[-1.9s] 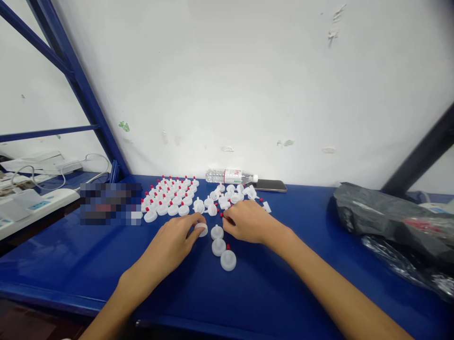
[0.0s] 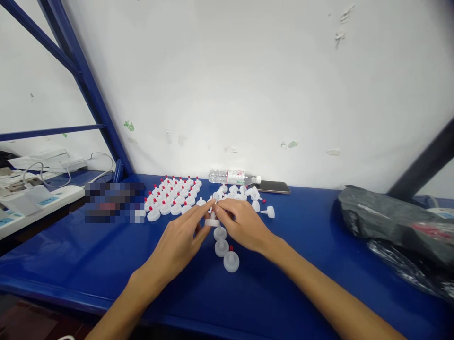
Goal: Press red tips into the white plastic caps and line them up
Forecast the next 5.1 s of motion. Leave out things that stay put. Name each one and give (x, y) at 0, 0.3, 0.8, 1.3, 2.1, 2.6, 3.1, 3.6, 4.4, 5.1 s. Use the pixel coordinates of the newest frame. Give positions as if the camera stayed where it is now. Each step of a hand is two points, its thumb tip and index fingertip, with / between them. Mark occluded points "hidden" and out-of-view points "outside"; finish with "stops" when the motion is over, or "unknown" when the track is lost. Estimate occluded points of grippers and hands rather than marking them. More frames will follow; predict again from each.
white plastic cap: (212, 221) (209, 218) (209, 216) (211, 215) (162, 224) (164, 215) stops
small red tip: hidden (214, 203) (208, 205) (187, 211) (159, 218) (160, 215) (161, 212) stops
left hand: (208, 223)/(216, 201) (205, 221)/(212, 203) (202, 219)/(208, 203) (206, 216)/(209, 211) (161, 218)/(159, 220) (163, 210)/(164, 209) (172, 204)/(171, 204) (216, 229)/(224, 221) (218, 221)/(215, 212) (216, 233)/(212, 249)
right hand: (217, 208)/(220, 222) (216, 210)/(217, 223) (205, 221)/(216, 228) (209, 223)/(218, 214) (213, 215)/(214, 207) (226, 203)/(223, 198) (252, 190)/(251, 191) (252, 204)/(259, 202) (214, 213)/(217, 223) (227, 201)/(226, 209)

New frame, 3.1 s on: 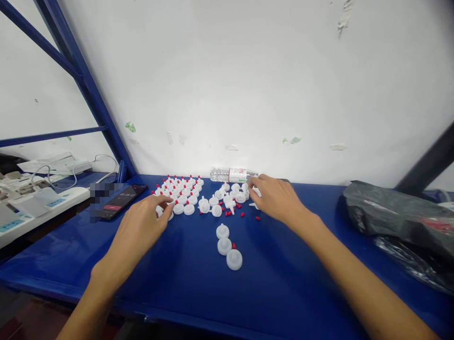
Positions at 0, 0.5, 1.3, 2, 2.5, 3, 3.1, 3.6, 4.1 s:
white plastic cap: hidden hidden hidden hidden hidden hidden (216, 247) (211, 227) (219, 231)
small red tip: (258, 218) (258, 218) (258, 218) (258, 218) (258, 218) hidden hidden hidden (221, 216)
left hand: (174, 204)/(174, 203) (218, 228)/(226, 220) (220, 219)/(217, 211) (218, 231)/(214, 247) unknown
right hand: (253, 188)/(252, 188) (254, 202)/(262, 199) (215, 211)/(219, 222) (229, 200)/(228, 208) (252, 189)/(258, 196) (252, 210)/(263, 212) (253, 212)/(260, 215) (237, 197)/(243, 211) (217, 206)/(225, 223)

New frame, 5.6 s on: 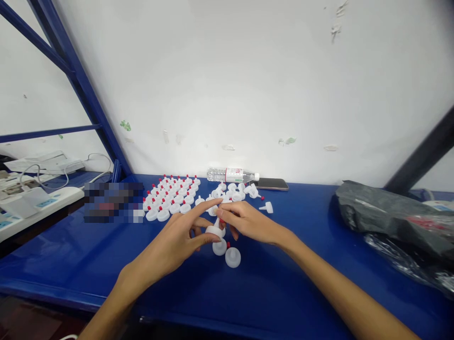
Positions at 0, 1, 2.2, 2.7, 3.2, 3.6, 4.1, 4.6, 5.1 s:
white plastic cap: (214, 232) (216, 235) (207, 220) (185, 226) (177, 216) (176, 216) (173, 213) stops
small red tip: (221, 220) hidden hidden (187, 217) (175, 211) (174, 210) (173, 209) stops
left hand: (221, 236)/(221, 200) (219, 236)/(220, 197) (212, 222)/(211, 197) (190, 223)/(192, 202) (180, 217)/(182, 195) (177, 214)/(179, 192) (172, 214)/(175, 195) (209, 231)/(215, 214) (213, 230)/(216, 231)
right hand: (214, 210)/(222, 228) (209, 215)/(224, 227) (208, 209)/(217, 215) (219, 201)/(216, 214) (219, 202)/(216, 214) (219, 202)/(216, 214) (222, 198)/(222, 210) (233, 204)/(227, 196) (232, 206)/(234, 207)

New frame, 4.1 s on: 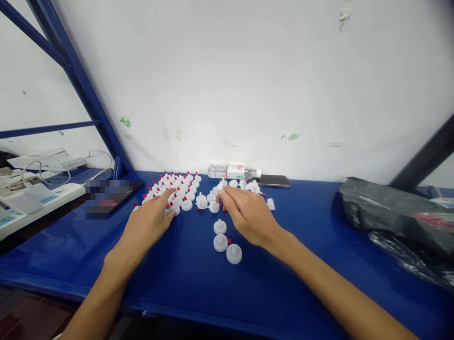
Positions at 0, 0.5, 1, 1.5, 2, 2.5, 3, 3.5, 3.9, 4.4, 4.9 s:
white plastic cap: (220, 227) (220, 227) (215, 232) (208, 227) (207, 224) (207, 226) (205, 229) (204, 221) (206, 223) (211, 224) (211, 223)
small red tip: (230, 241) (230, 241) (230, 241) (230, 241) (230, 241) hidden hidden hidden (219, 205) (213, 212) hidden
left hand: (172, 210)/(175, 191) (210, 228)/(216, 211) (214, 226)/(217, 228) (208, 223)/(207, 225) (211, 223)/(211, 217) (215, 227)/(214, 224) (216, 235)/(214, 221) (212, 226)/(211, 220) (213, 227)/(211, 217) (220, 230)/(218, 220) (220, 227)/(220, 220)
right hand: (223, 195)/(223, 207) (234, 201)/(228, 192) (233, 203)/(235, 203) (230, 201)/(232, 204) (229, 213)/(231, 218) (233, 231)/(234, 232) (240, 223)/(233, 223) (240, 214)/(231, 219) (229, 208)/(220, 212) (219, 209)/(211, 210) (215, 213)/(209, 214)

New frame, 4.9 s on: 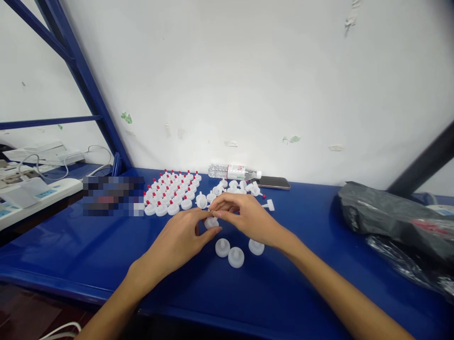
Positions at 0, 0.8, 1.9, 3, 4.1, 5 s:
white plastic cap: (211, 223) (208, 217) (200, 210) (185, 210) stops
white plastic cap: (223, 247) (223, 247) (223, 247) (223, 247) (224, 244) (215, 225)
small red tip: hidden hidden (203, 202) hidden (184, 204) (184, 204)
left hand: (220, 227)/(220, 220) (217, 222)/(217, 212) (207, 213)/(205, 202) (183, 211)/(188, 200) (226, 249)/(229, 240) (219, 228)/(218, 226)
right hand: (216, 213)/(210, 213) (214, 211)/(211, 212) (227, 187)/(221, 180) (229, 190)/(221, 184) (231, 213)/(231, 214) (217, 214)/(216, 213)

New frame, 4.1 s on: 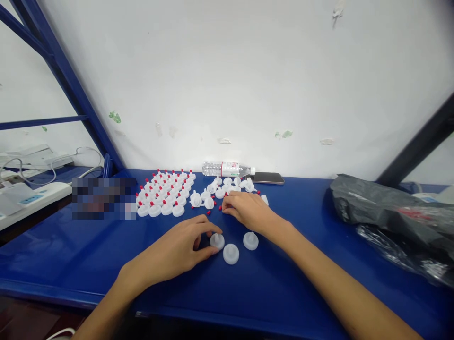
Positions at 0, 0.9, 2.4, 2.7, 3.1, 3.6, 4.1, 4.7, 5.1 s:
white plastic cap: (217, 242) (208, 223) (197, 222) (162, 223) (123, 223) stops
white plastic cap: (231, 253) (231, 253) (231, 253) (231, 253) (231, 253) (231, 253) (231, 253) (238, 264) (254, 260)
small red tip: (221, 208) hidden (199, 216) (166, 214) (126, 212) (116, 213) hidden hidden hidden
left hand: (219, 247)/(223, 238) (212, 226)/(211, 224) (199, 226)/(202, 213) unknown
right hand: (225, 210)/(225, 211) (209, 212)/(209, 211) (212, 198)/(213, 184) (217, 190)/(212, 187) (217, 193)/(211, 192) (220, 195)/(214, 196) (225, 207)/(221, 202) (224, 207)/(224, 210) (221, 204)/(218, 205)

